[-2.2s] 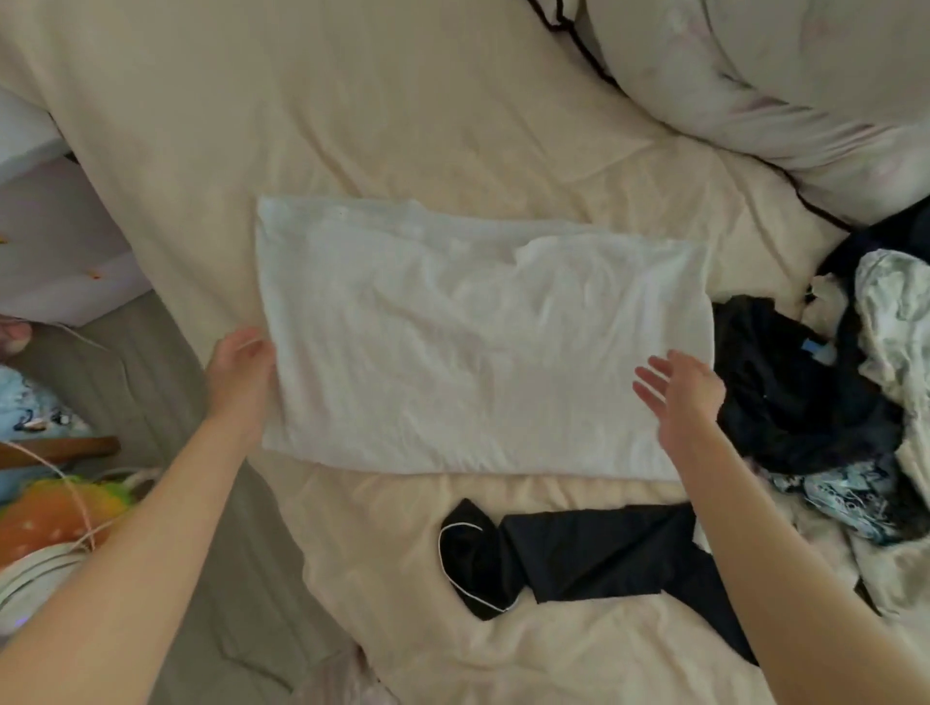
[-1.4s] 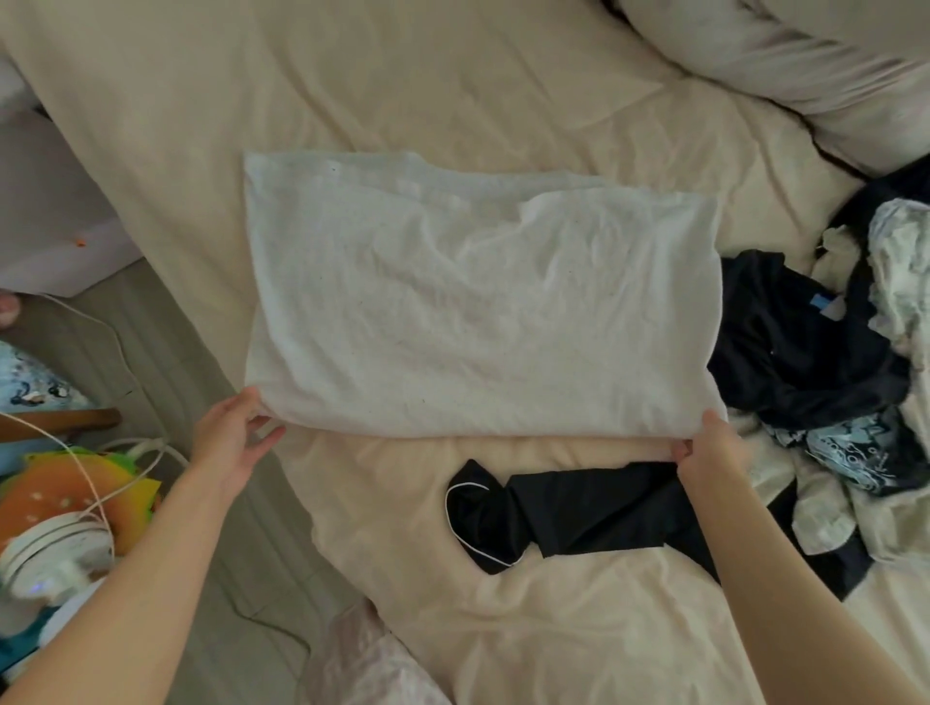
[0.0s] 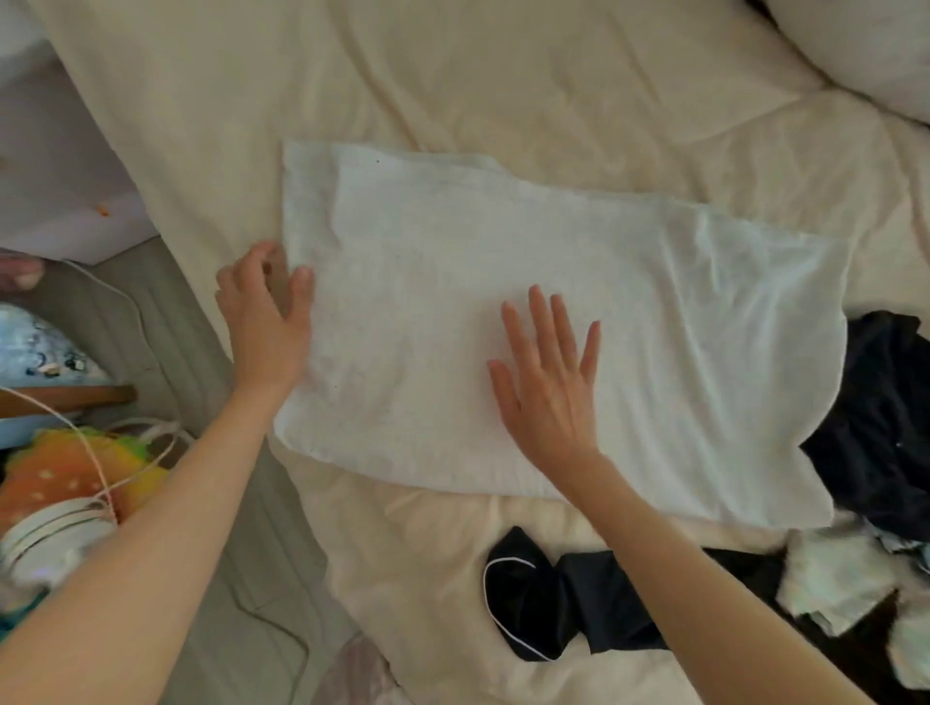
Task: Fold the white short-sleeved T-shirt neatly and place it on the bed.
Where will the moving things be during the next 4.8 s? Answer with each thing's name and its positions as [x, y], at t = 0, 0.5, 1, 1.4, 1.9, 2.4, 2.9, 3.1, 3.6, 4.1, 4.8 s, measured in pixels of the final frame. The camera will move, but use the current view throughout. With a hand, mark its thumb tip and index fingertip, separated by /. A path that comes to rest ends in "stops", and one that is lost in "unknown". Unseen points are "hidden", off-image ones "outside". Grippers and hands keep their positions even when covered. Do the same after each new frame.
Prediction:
white short-sleeved T-shirt: [552, 337] [554, 335] [615, 375] [678, 349] [680, 346] [679, 341] [647, 579] [653, 525] [623, 471] stops
left hand: [304, 264]/[275, 247] [326, 421]/[324, 414] [457, 394]/[434, 402] [674, 528]/[705, 480] [566, 501]/[622, 461] [549, 485]/[594, 456] outside/[583, 691] [562, 510]/[552, 532] [561, 465]/[533, 440] [531, 430]/[494, 418] [546, 434]/[538, 420]
right hand: [499, 355]/[513, 305] [451, 457]/[466, 405] [588, 476]/[566, 455] [834, 461]/[782, 454] [832, 485]/[825, 481] [783, 475]/[789, 477] outside [842, 668]/[823, 658] [649, 527]/[669, 467] [782, 508]/[799, 486] [757, 509]/[746, 509]

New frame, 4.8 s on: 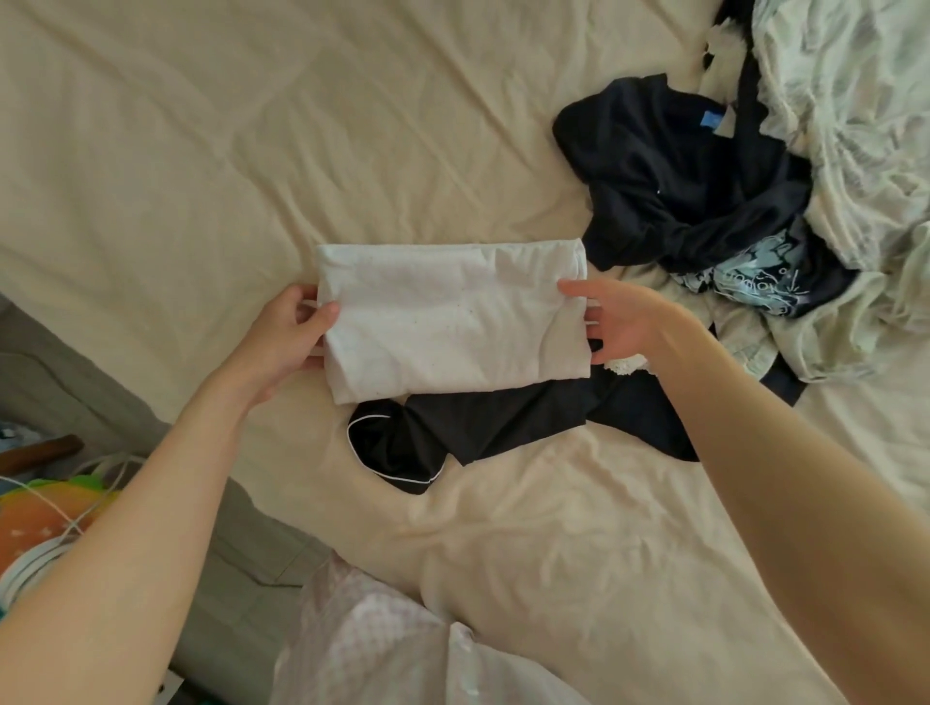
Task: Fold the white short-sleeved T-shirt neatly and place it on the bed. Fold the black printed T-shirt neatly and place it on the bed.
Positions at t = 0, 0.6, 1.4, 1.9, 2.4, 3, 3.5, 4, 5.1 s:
white short-sleeved T-shirt: [455, 318] [474, 453] outside outside outside outside outside outside outside
left hand: [336, 295]/[333, 288] [312, 451]/[314, 432] outside outside outside outside outside outside outside
right hand: [554, 293]/[561, 302] [610, 426]/[595, 422] outside outside outside outside outside outside outside

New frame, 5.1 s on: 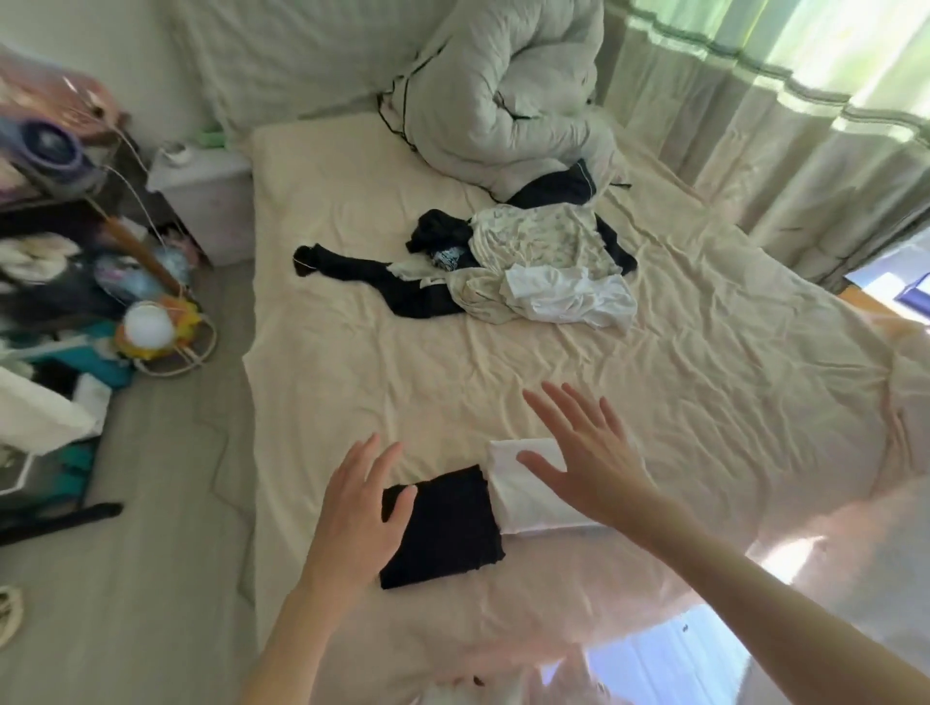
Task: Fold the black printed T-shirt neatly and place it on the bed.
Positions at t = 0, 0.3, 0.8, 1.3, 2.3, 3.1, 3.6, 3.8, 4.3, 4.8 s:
black printed T-shirt: [443, 238] [443, 238] [443, 238] [443, 238] [443, 238] [443, 238] [443, 238] [443, 238] [405, 212] [290, 141]
left hand: [413, 480]/[401, 435] [206, 591]/[213, 521] outside outside outside [151, 191]/[170, 181] [302, 224]/[314, 215] [321, 252]/[335, 242] [333, 239]/[345, 225] [276, 122]/[280, 123]
right hand: [522, 452]/[523, 386] [368, 519]/[379, 439] outside outside [48, 297]/[82, 265] [200, 206]/[231, 194] [380, 231]/[397, 221] [410, 237]/[425, 224] [365, 217]/[368, 226] [292, 106]/[291, 109]

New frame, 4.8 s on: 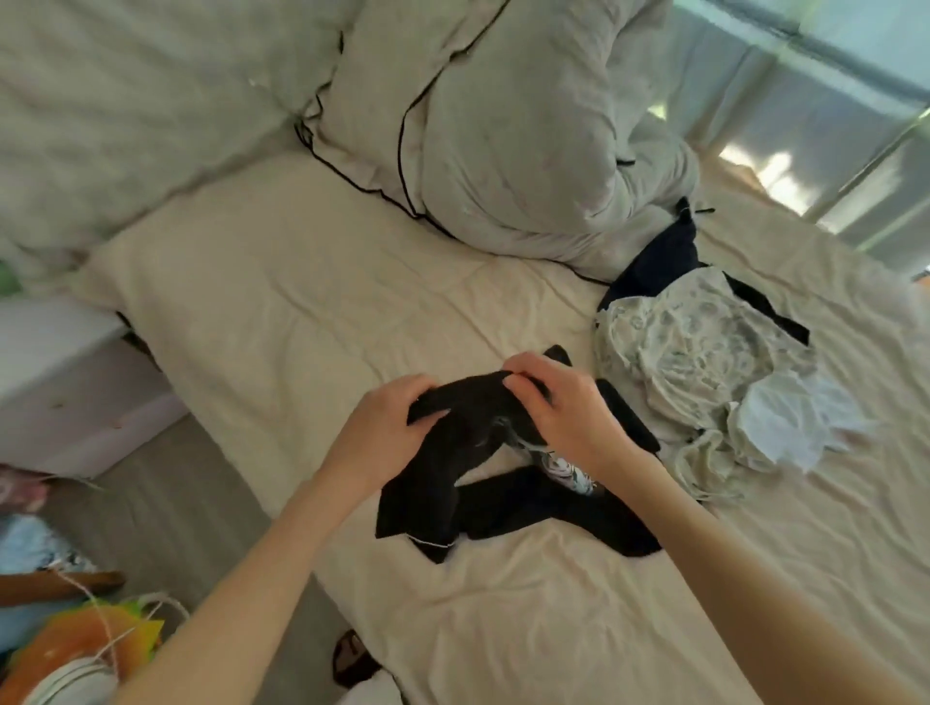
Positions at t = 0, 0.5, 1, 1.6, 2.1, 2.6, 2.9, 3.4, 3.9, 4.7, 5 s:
black printed T-shirt: [472, 422] [308, 329] [276, 273] [261, 226] [322, 338] [285, 357] [323, 395] [389, 435] [355, 362] [441, 468] [429, 511]
left hand: [446, 406]/[450, 400] outside unknown
right hand: [507, 374]/[493, 375] outside/[337, 24] outside [366, 5]/[349, 43] outside [346, 259]/[357, 273] [369, 151]/[361, 176] [360, 104]/[329, 109] [623, 147]/[596, 120] [657, 306]/[625, 310] [679, 313]/[674, 315]

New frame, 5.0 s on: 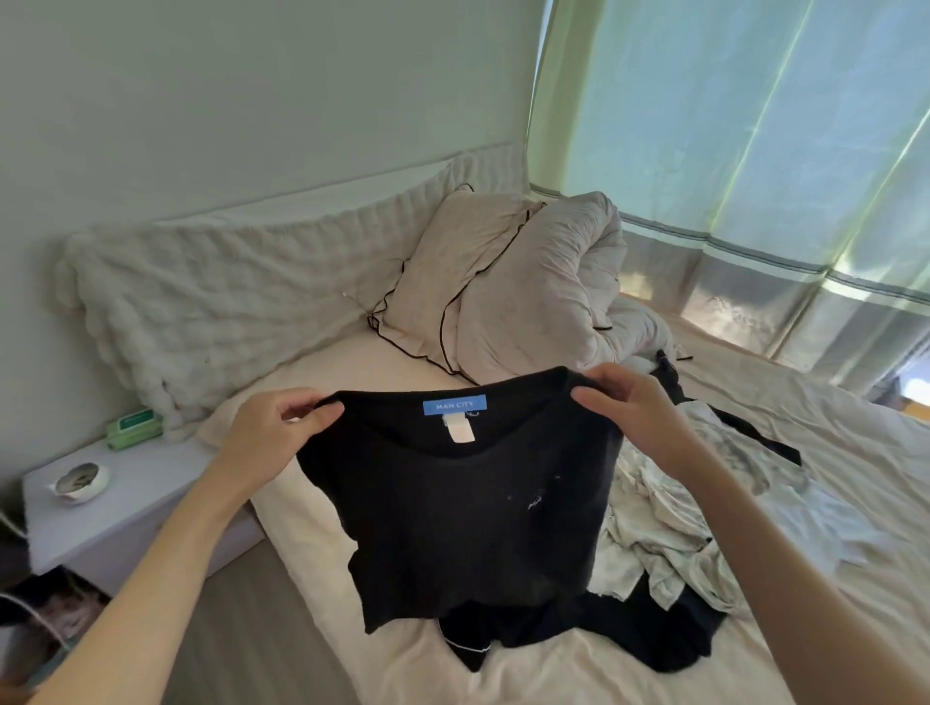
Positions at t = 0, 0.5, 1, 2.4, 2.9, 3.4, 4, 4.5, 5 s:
black printed T-shirt: [468, 509] [464, 614] [464, 626] [445, 556] [448, 565] [447, 580] [457, 580] [451, 562] [449, 546]
left hand: [342, 404]/[352, 408] [252, 526]/[242, 517] [304, 440]/[293, 451] [365, 618]/[349, 610] [364, 685]/[356, 687] outside outside [312, 545]/[294, 541] [321, 493]/[317, 493]
right hand: [570, 394]/[572, 396] [628, 519]/[671, 543] [608, 412]/[661, 442] [531, 660]/[538, 687] [595, 676]/outside outside [553, 652]/[570, 631] [361, 560]/[364, 532] [337, 567]/[339, 542]

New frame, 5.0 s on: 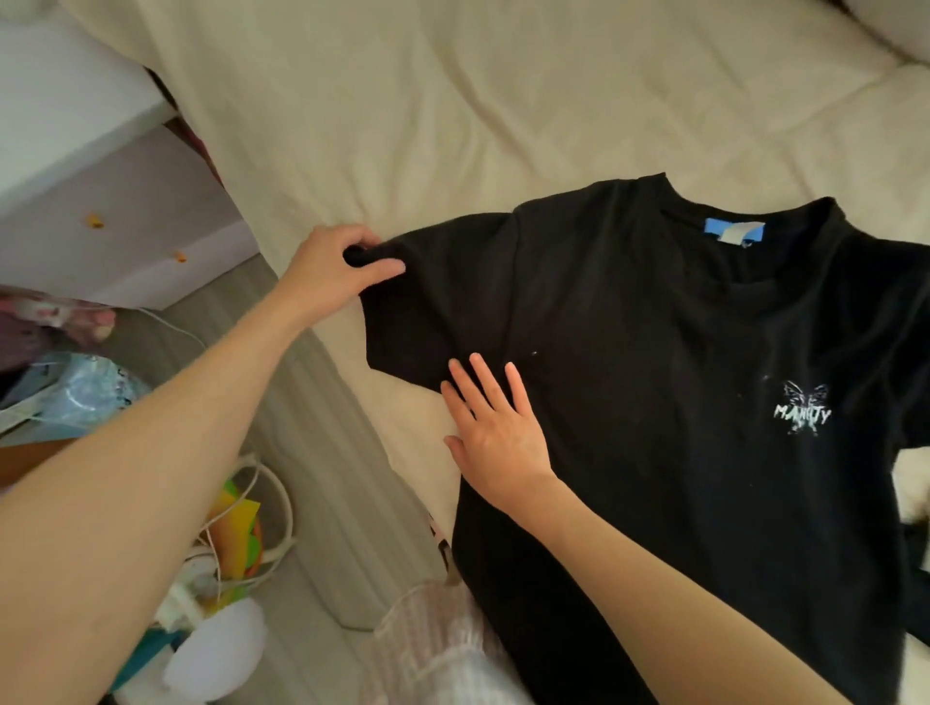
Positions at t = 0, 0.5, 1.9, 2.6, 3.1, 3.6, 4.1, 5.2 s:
black printed T-shirt: [683, 443] [681, 451] [674, 456] [673, 465] [682, 475] [660, 463] [694, 470] [683, 440]
left hand: [400, 260]/[386, 250] [355, 238]/[342, 243] [473, 392]/[472, 388] [461, 398]/[472, 389] [534, 430]/[535, 393] [667, 482]/[671, 405] [686, 468]/[668, 408] [925, 307]/[888, 262]
right hand: [442, 427]/[441, 369] [470, 400]/[467, 362] [543, 240]/[567, 242] [640, 352]/[644, 374] [622, 439]/[618, 443] outside/[893, 433] outside [893, 453]/[847, 447]

